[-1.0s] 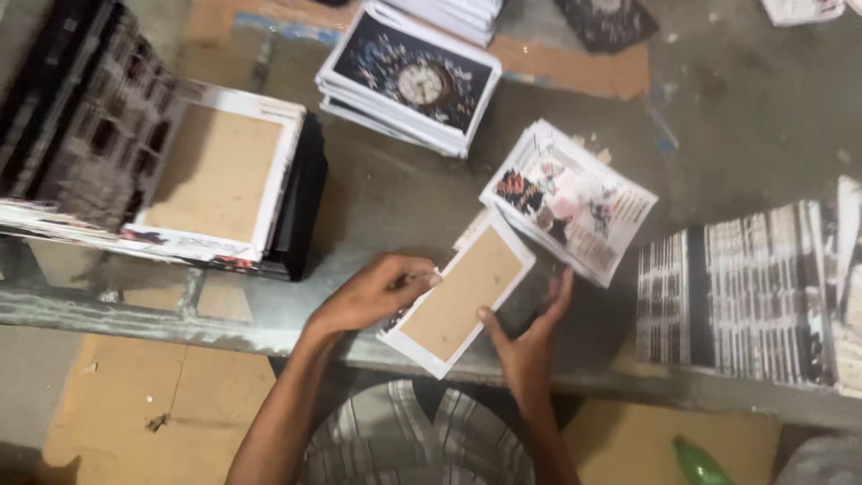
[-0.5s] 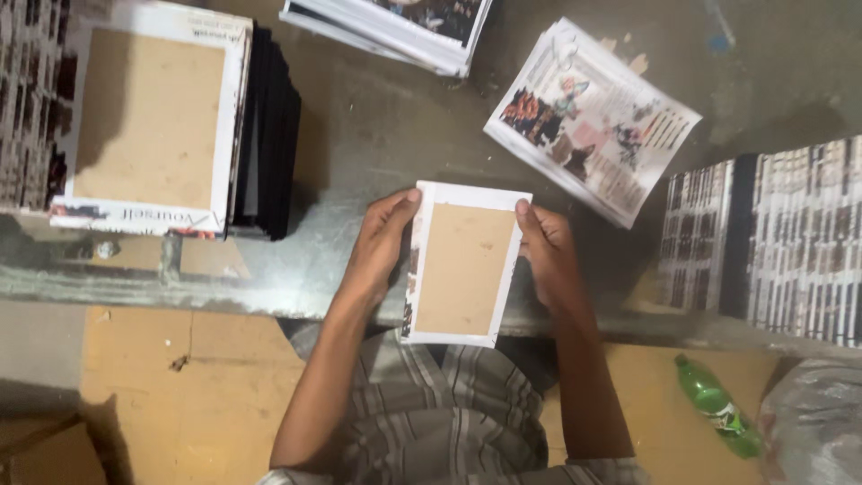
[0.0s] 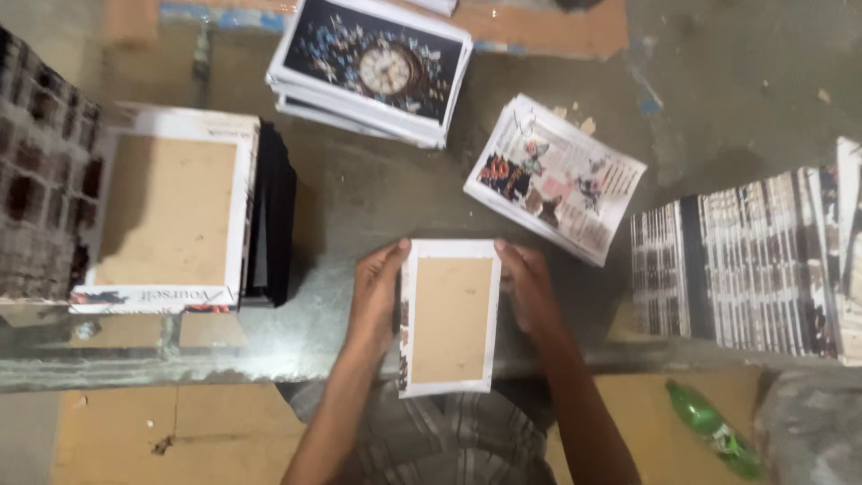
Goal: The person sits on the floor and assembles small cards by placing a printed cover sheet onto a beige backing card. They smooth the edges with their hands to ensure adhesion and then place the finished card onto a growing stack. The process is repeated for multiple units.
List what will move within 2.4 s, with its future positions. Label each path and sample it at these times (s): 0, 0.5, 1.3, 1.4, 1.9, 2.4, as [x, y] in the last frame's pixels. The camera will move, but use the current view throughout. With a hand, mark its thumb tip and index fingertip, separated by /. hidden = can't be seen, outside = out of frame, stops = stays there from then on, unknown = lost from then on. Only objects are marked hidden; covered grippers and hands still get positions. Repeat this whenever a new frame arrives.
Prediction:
small beige card with white paper border: [450, 318] [430, 299] [425, 322] [422, 319] [417, 334] [417, 334]
left hand: [405, 247]/[423, 263] [407, 239]/[415, 237] [411, 290]/[425, 267] [416, 279]/[426, 258] [478, 224]/[489, 184] [494, 252]/[508, 222]
right hand: [501, 247]/[483, 258] [476, 249]/[469, 236] [444, 306]/[443, 256] [444, 303]/[442, 262] [438, 311]/[479, 260] [446, 319]/[525, 267]

